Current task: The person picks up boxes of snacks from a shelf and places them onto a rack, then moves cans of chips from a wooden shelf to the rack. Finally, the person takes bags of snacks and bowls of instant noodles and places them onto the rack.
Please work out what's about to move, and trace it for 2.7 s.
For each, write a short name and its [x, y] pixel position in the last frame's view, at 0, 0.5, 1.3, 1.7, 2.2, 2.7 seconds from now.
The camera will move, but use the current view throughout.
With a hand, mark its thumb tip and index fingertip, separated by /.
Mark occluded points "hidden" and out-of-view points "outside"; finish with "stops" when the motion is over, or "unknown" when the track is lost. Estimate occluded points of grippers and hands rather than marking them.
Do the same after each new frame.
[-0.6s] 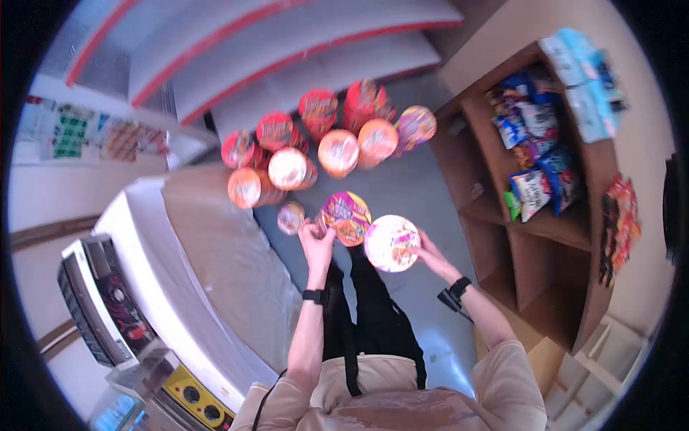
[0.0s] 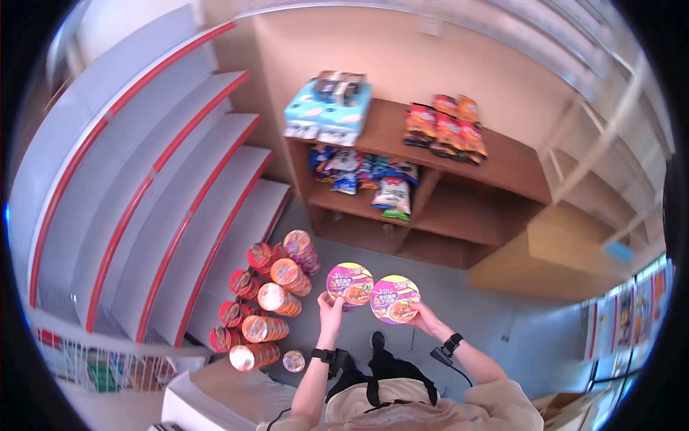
purple instant noodle bowl: [350, 284] [465, 291] [552, 263] [554, 242] [541, 238] [540, 261]
purple instant noodle bowl: [395, 300] [488, 318] [562, 291] [573, 257] [596, 207] [583, 219]
left hand: [341, 296]/[327, 290] [458, 299]/[440, 287] [549, 266]/[538, 256] [553, 245]/[541, 238] [542, 242]/[529, 239] [544, 267]/[529, 268]
right hand: [410, 302]/[404, 296] [498, 325]/[488, 321] [568, 298]/[562, 294] [580, 264]/[573, 262] [604, 212]/[596, 209] [592, 218]/[583, 219]

